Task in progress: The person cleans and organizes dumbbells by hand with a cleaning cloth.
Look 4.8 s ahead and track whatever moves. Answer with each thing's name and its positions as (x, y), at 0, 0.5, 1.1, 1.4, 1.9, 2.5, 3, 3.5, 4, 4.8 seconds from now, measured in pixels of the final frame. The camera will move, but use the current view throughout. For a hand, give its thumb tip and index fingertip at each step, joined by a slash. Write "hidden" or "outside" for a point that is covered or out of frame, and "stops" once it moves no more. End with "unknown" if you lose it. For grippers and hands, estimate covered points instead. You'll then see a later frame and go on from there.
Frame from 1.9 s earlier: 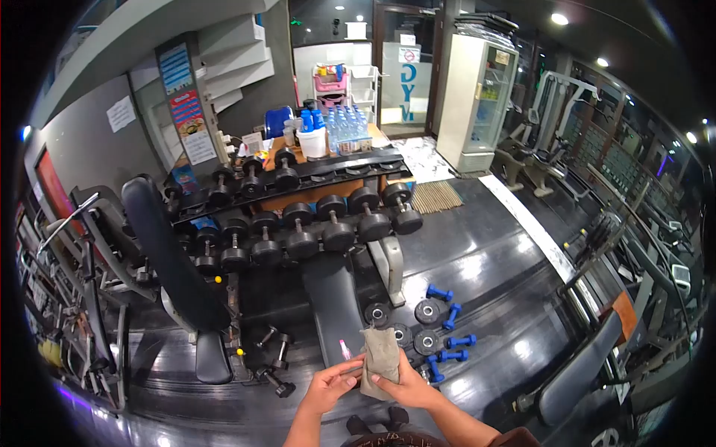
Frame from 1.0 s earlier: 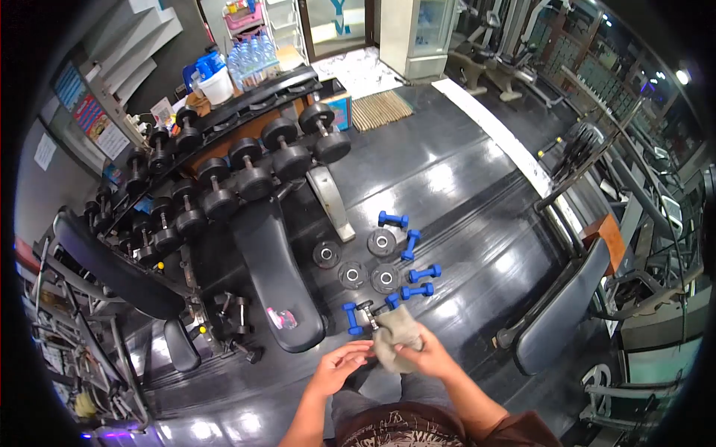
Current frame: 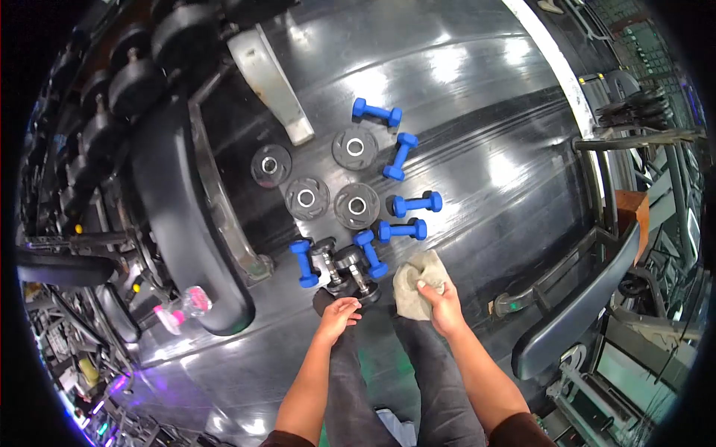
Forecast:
grey-beige cleaning cloth: (420, 284) (415, 303) (375, 283) (329, 300) (317, 321) (270, 404) hidden hidden hidden hidden
larger black dumbbell: (357, 275) (357, 275) (353, 265) (353, 270) (361, 273) (378, 351) outside hidden hidden hidden
left hand: (356, 301)/(357, 299) (370, 278)/(352, 275) (366, 277)/(367, 273) (328, 299)/(327, 296) (310, 321)/(311, 317) (253, 412)/(256, 381) unknown
right hand: (420, 282)/(422, 267) (415, 306)/(417, 296) (376, 289)/(376, 280) (355, 281)/(357, 270) (351, 273)/(355, 267) (355, 359)/(352, 337) unknown

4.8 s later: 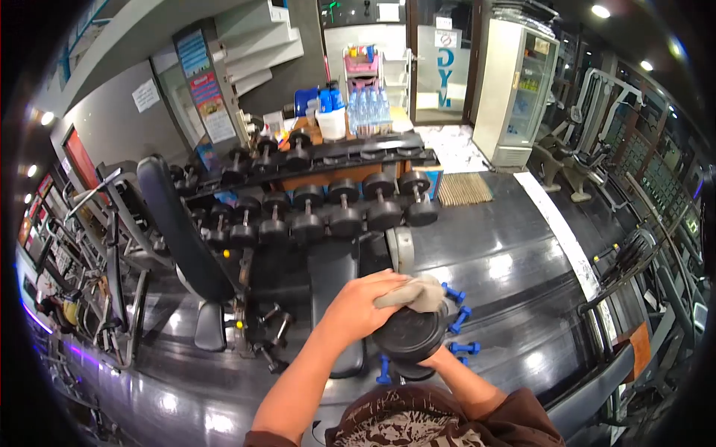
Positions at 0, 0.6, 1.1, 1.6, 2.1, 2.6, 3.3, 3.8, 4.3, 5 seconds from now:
grey-beige cleaning cloth: (415, 295) (490, 264) (490, 266) (422, 233) (383, 189) (356, 138) (402, 115) (416, 124) (452, 158) (373, 143)
larger black dumbbell: (412, 337) (472, 313) (477, 315) (479, 238) (418, 126) (392, 116) (425, 101) (456, 100) (457, 100) (376, 96)
left hand: (396, 307)/(408, 283) (477, 284)/(486, 262) (482, 276)/(481, 265) (408, 223)/(420, 224) (374, 179)/(385, 178) (361, 150)/(359, 143) (392, 120)/(406, 121) (414, 126)/(420, 127) (432, 149)/(437, 150) (354, 135)/(364, 136)
right hand: (387, 348)/(384, 321) (449, 302)/(447, 279) (460, 318)/(452, 298) (472, 230)/(471, 226) (429, 113)/(427, 124) (398, 104)/(397, 114) (432, 91)/(432, 100) (463, 90)/(463, 99) (463, 90)/(462, 97) (377, 85)/(378, 91)

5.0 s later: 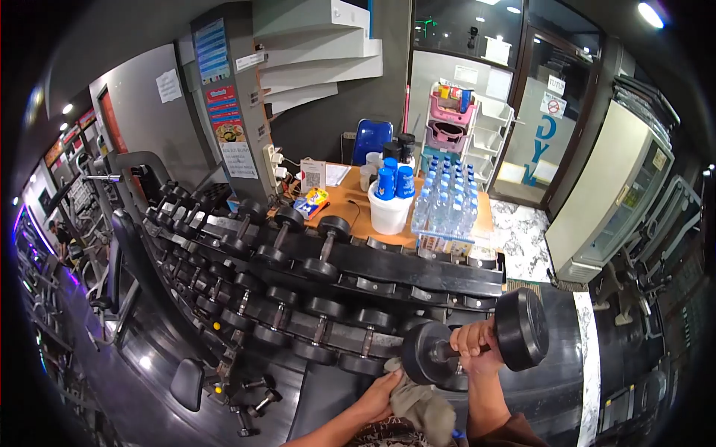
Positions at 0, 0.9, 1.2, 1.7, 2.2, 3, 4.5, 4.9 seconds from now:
grey-beige cleaning cloth: (423, 407) (346, 308) (360, 258) (392, 277) (368, 227) (392, 259) (335, 316) (332, 328)
larger black dumbbell: (474, 341) (429, 289) (438, 268) (445, 262) (452, 258) (450, 258) (379, 262) (381, 258)
left hand: (399, 370)/(417, 371) (329, 297)/(345, 294) (368, 267)/(361, 253) (395, 287)/(392, 283) (383, 223)/(378, 219) (381, 256)/(387, 257) (318, 310)/(327, 306) (312, 318)/(327, 318)
right hand: (490, 332)/(483, 340) (430, 271)/(429, 287) (440, 250)/(440, 267) (449, 244)/(448, 258) (452, 248)/(448, 258) (446, 243)/(444, 250) (373, 243)/(376, 250) (377, 262)/(384, 261)

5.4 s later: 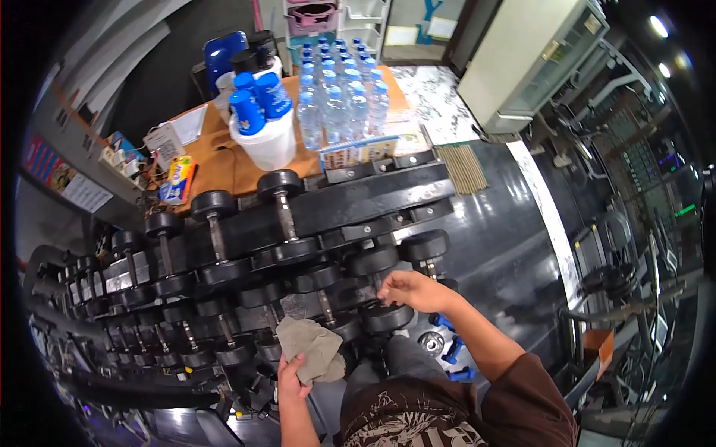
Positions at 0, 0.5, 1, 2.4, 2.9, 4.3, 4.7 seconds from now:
grey-beige cleaning cloth: (311, 349) (371, 342) (412, 383) (376, 442) outside outside outside
left hand: (303, 357)/(300, 337) (357, 351)/(363, 329) (402, 394)/(405, 371) outside/(370, 436) outside outside outside
right hand: (385, 294)/(383, 295) (472, 310)/(468, 313) (514, 343)/(510, 345) (448, 427)/(450, 424) (467, 433)/(469, 430) outside (427, 428)/(430, 427)

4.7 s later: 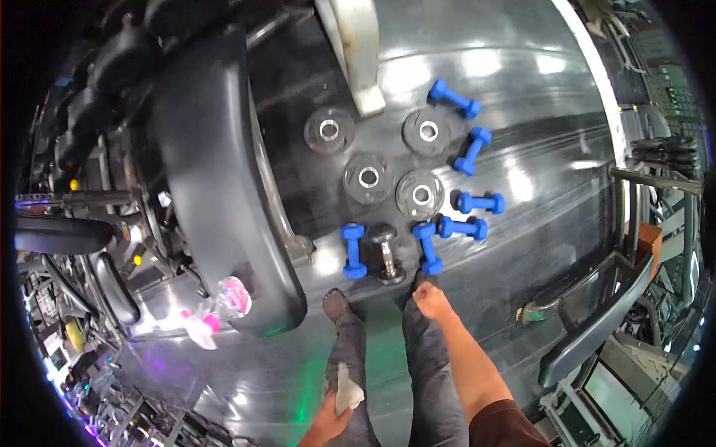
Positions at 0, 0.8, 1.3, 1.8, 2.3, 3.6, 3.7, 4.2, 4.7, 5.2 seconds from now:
grey-beige cleaning cloth: (347, 391) (339, 369) (359, 380) hidden hidden hidden hidden hidden hidden hidden
smaller black dumbbell: (387, 255) (382, 252) (411, 294) outside hidden hidden hidden hidden hidden hidden
left hand: (355, 407)/(345, 392) (352, 380)/(352, 371) (372, 396)/(363, 387) unknown
right hand: (415, 293)/(420, 293) (371, 252)/(378, 249) (401, 295)/(402, 290) outside unknown

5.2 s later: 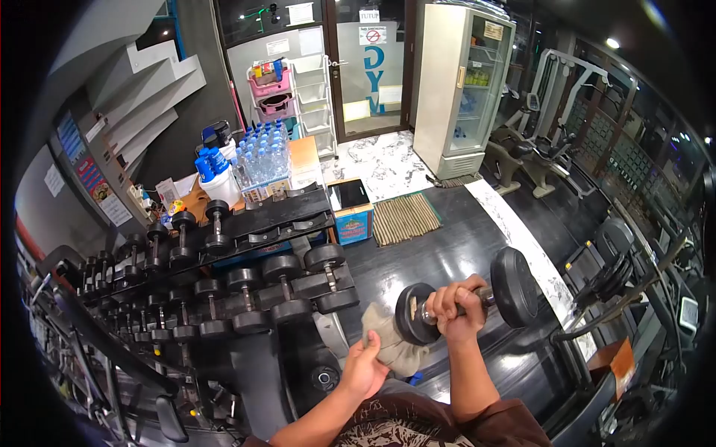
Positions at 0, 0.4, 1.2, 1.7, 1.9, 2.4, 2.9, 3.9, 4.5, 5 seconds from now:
grey-beige cleaning cloth: (394, 341) (380, 271) (337, 282) (229, 246) (210, 244) (215, 256) (213, 241) (279, 288) (297, 347) (281, 379)
smaller black dumbbell: (464, 302) (442, 280) (375, 212) (302, 193) (299, 193) (300, 196) (300, 197) stops
left hand: (369, 331)/(392, 326) (362, 275)/(386, 267) (308, 267)/(334, 270) (207, 240)/(227, 239) (190, 240)/(209, 237) (195, 254)/(211, 251) (194, 238)/(212, 237) (251, 284)/(271, 277) (263, 340)/(281, 329) (243, 377)/(257, 363)
right hand: (460, 291)/(460, 297) (441, 272)/(441, 278) (370, 198)/(372, 201) (293, 186)/(297, 191) (291, 187)/(295, 192) (291, 195)/(295, 199) (293, 195)/(304, 193) (359, 296)/(361, 286) (384, 345)/(385, 335) (378, 374)/(381, 369)

